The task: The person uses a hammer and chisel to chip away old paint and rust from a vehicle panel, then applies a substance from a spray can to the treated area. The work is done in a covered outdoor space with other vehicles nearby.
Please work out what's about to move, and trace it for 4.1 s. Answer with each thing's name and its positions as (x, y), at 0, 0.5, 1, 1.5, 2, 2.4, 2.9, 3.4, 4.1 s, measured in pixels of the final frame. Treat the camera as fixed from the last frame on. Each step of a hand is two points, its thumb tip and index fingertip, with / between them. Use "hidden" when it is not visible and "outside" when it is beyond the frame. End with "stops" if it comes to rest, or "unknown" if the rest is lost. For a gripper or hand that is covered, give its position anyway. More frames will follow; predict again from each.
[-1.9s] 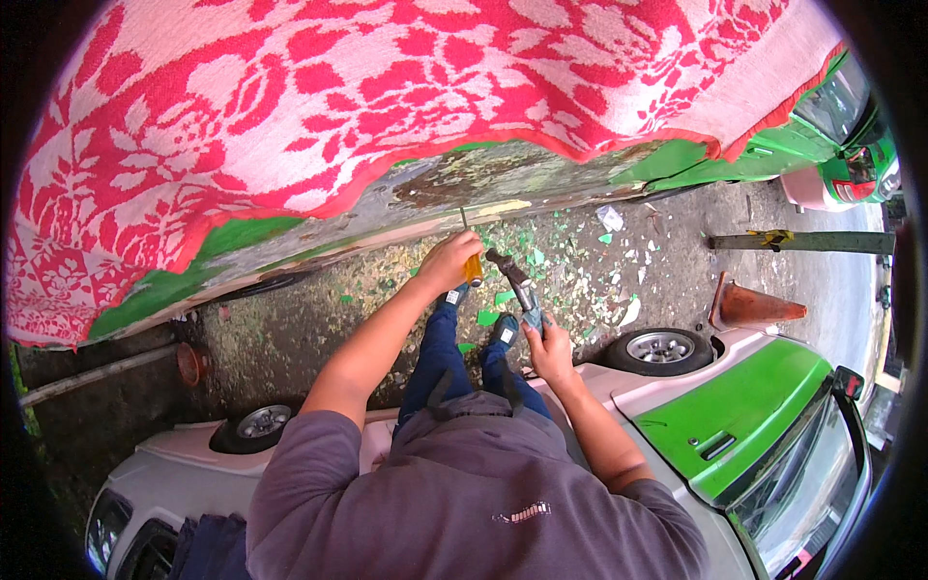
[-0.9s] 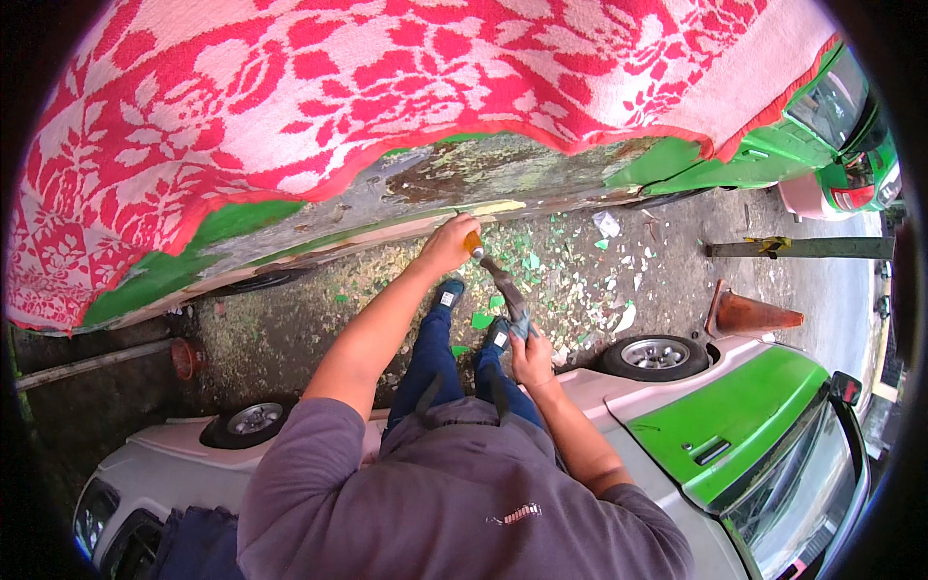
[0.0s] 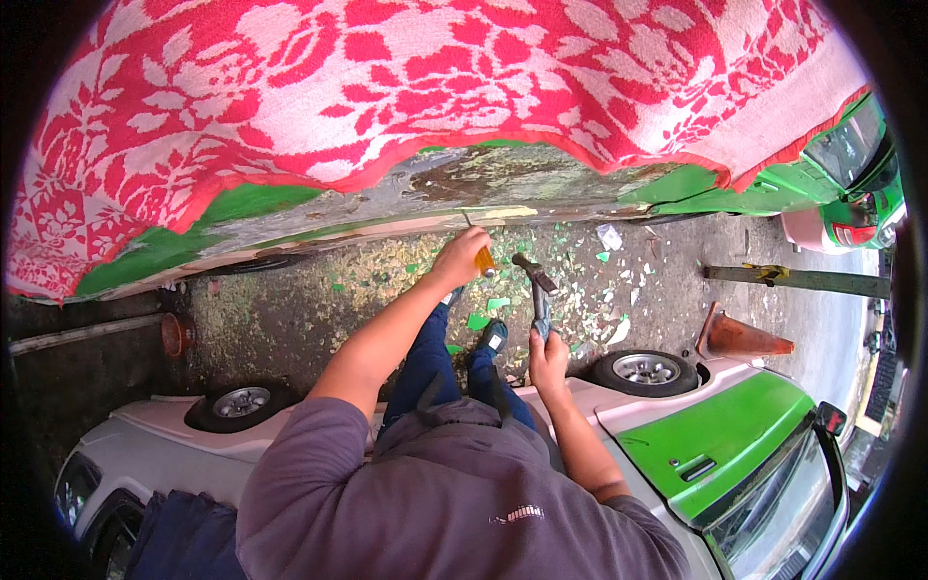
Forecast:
yellow-handled chisel: (480, 252) (484, 258) (486, 245) (493, 240) (492, 235) (476, 235) (488, 247) (475, 246) (402, 276)
hammer with blue-gray grip: (539, 299) (526, 305) (514, 310) (531, 295) (534, 286) (529, 281) (544, 299) (551, 300) (519, 298)
left hand: (482, 257)/(484, 247) (486, 261)/(487, 252) (486, 249)/(489, 240) (492, 242)/(498, 232) (492, 235)/(494, 228) (479, 238)/(480, 232) (487, 251)/(489, 241) (479, 252)/(481, 243) (408, 281)/(405, 272)
right hand: (531, 331)/(536, 345) (523, 341)/(527, 342) (518, 346)/(521, 344) (526, 329)/(533, 333) (525, 319)/(530, 328) (528, 317)/(533, 324) (537, 332)/(544, 344) (544, 334)/(551, 346) (517, 334)/(527, 341)

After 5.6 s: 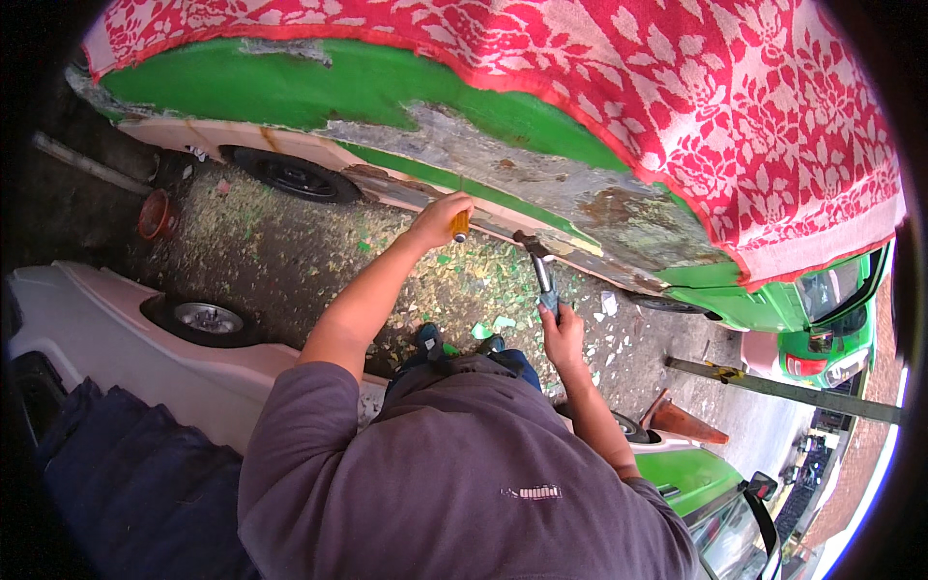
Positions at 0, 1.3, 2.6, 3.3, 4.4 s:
yellow-handled chisel: (460, 220) (469, 210) (480, 223) (474, 208) (479, 225)
hammer with blue-gray grip: (544, 277) (517, 271) (532, 279) (516, 271) (515, 280)
left hand: (462, 225)/(465, 215) (472, 212)/(473, 204) (483, 229)/(485, 219) (477, 210)/(477, 205) (486, 233)/(486, 222)
right hand: (540, 310)/(550, 309) (518, 304)/(526, 300) (529, 310)/(535, 312) (519, 305)/(527, 301) (521, 314)/(532, 304)

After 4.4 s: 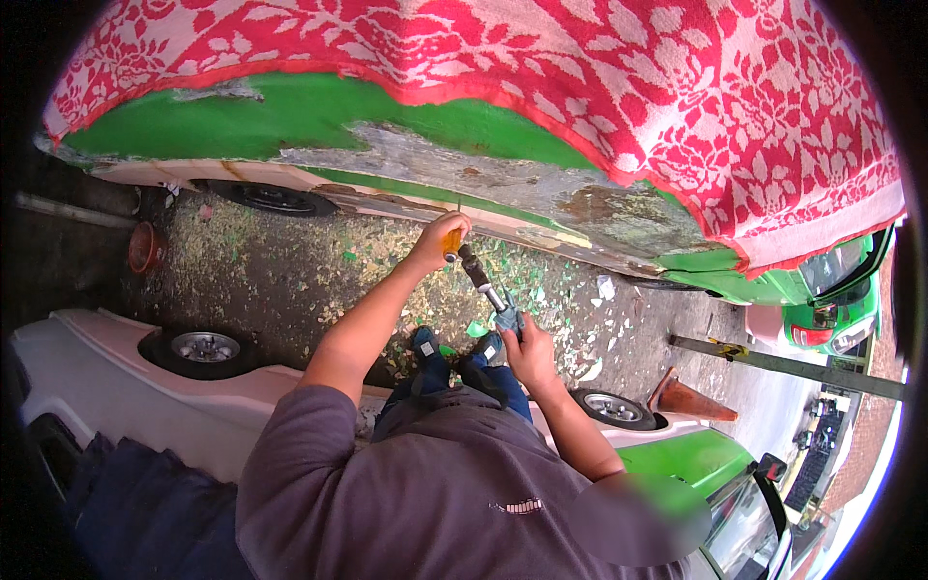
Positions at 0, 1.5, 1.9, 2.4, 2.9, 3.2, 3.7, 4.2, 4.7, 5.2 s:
yellow-handled chisel: (452, 238) (465, 229) (457, 234) (458, 228) (451, 238) (461, 236) (467, 238) (492, 245) (501, 243) (509, 238)
hammer with blue-gray grip: (493, 296) (508, 296) (507, 299) (499, 301) (501, 301) (506, 295) (518, 308) (538, 321) (544, 317) (539, 300)
left hand: (461, 246)/(458, 235) (465, 232)/(468, 224) (462, 240)/(460, 231) (463, 233)/(461, 224) (456, 242)/(457, 232) (466, 241)/(467, 233) (470, 240)/(470, 232) (493, 250)/(498, 241) (501, 244)/(507, 237) (510, 239)/(511, 233)
right hand: (502, 331)/(513, 319) (512, 333)/(520, 322) (512, 333)/(521, 324) (507, 332)/(516, 320) (507, 337)/(517, 330) (512, 331)/(522, 324) (520, 344)/(530, 338) (536, 354)/(545, 354) (544, 352)/(551, 348) (530, 333)/(531, 330)

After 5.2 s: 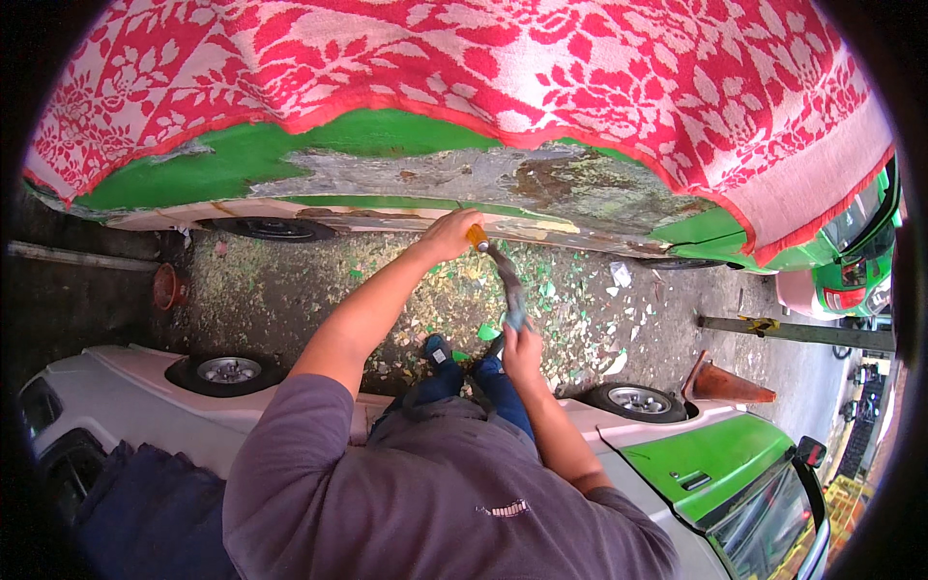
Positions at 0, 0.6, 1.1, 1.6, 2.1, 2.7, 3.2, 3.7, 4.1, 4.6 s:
yellow-handled chisel: (474, 233) (468, 230) (458, 243) (485, 250) (480, 252) (480, 251) (484, 249) (492, 259) (490, 258) (487, 249)
hammer with blue-gray grip: (512, 291) (512, 277) (534, 289) (536, 305) (535, 312) (518, 310) (536, 311) (536, 317) (531, 327) (535, 310)
left hand: (474, 234)/(475, 228) (468, 229)/(467, 224) (458, 245)/(462, 236) (484, 254)/(488, 245) (482, 256)/(484, 246) (489, 252)/(487, 244) (493, 248)/(499, 239) (504, 260)/(494, 251) (502, 258)/(493, 253) (497, 252)/(490, 249)
right hand: (505, 327)/(508, 324) (512, 308)/(519, 320) (526, 321)/(532, 327) (531, 340)/(537, 342) (531, 347)/(539, 345) (526, 342)/(535, 330) (538, 343)/(547, 335) (540, 348)/(551, 341) (539, 356)/(549, 342) (538, 342)/(549, 336)

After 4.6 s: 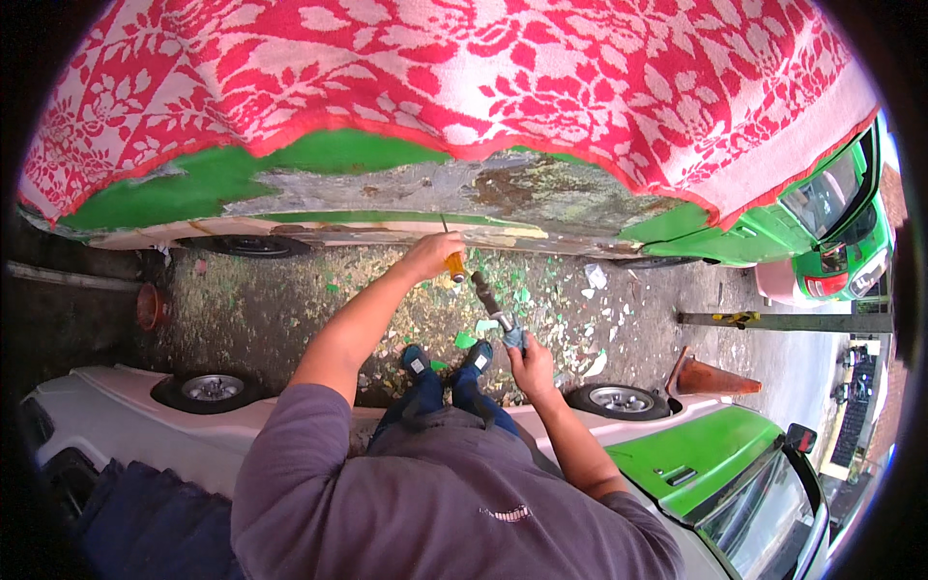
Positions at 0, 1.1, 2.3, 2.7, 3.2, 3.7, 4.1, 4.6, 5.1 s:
yellow-handled chisel: (452, 260) (325, 301) (439, 488) (457, 487) (460, 480) (456, 489) (455, 493) (452, 496) (455, 505)
hammer with blue-gray grip: (502, 318) (420, 257) (370, 406) (404, 458) (418, 477) (418, 494) (423, 503) stops
left hand: (462, 262)/(455, 260) (336, 286)/(328, 295) (442, 478)/(437, 488) (462, 476)/(458, 487) (464, 469)/(459, 479) (459, 481)/(453, 490) (461, 488)/(452, 491) (456, 486)/(451, 496) (432, 493)/(429, 497)
right hand: (506, 349)/(517, 342) (446, 279)/(460, 270) (385, 384)/(382, 375) (411, 435)/(403, 427) (423, 455)/(412, 453) (425, 472)/(413, 479) (427, 477)/(415, 488) (419, 467)/(407, 471) (388, 455)/(383, 457)

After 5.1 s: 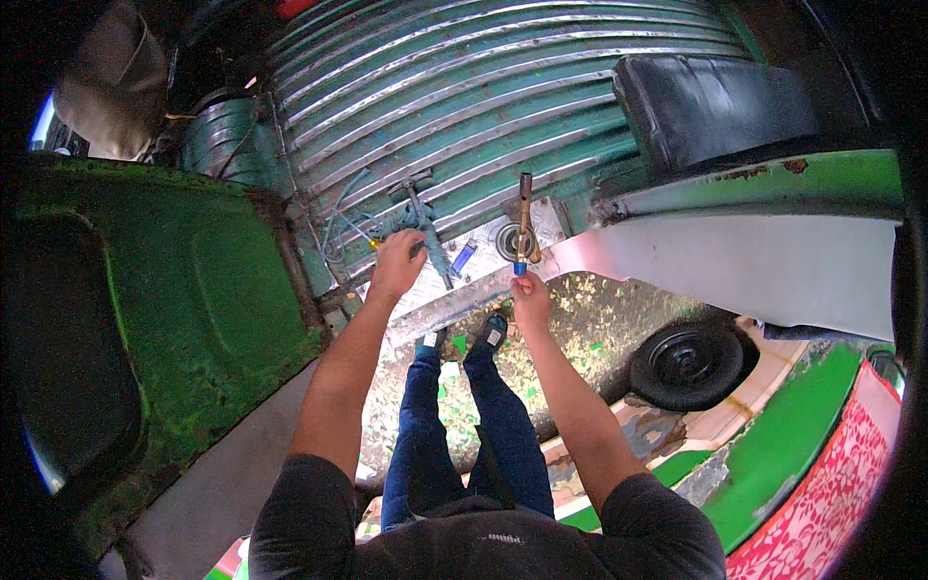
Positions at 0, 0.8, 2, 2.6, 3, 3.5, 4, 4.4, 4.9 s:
blue lighter: (464, 257) (464, 262) (544, 281) (577, 301) (636, 413) (648, 491) (652, 551) (659, 539) (670, 537)
gas canister with torch nozzle: (515, 242) (515, 242) (505, 248) (532, 283) (600, 401) (671, 514) (695, 540) (711, 523) (720, 516)
left hand: (425, 251)/(424, 237) (467, 271)/(460, 260) (485, 263)/(474, 230) (513, 296)/(514, 251) (543, 381)/(564, 321) (617, 476)/(663, 434) (653, 510)/(699, 473) (673, 494)/(714, 463) (678, 489)/(718, 459)
right hand: (510, 280)/(515, 270) (528, 281)/(529, 272) (559, 287)/(556, 285) (597, 304)/(594, 300) (651, 403)/(650, 393) (668, 495)/(660, 492) (684, 529)/(670, 520) (695, 514)/(683, 508) (703, 512)/(685, 513)

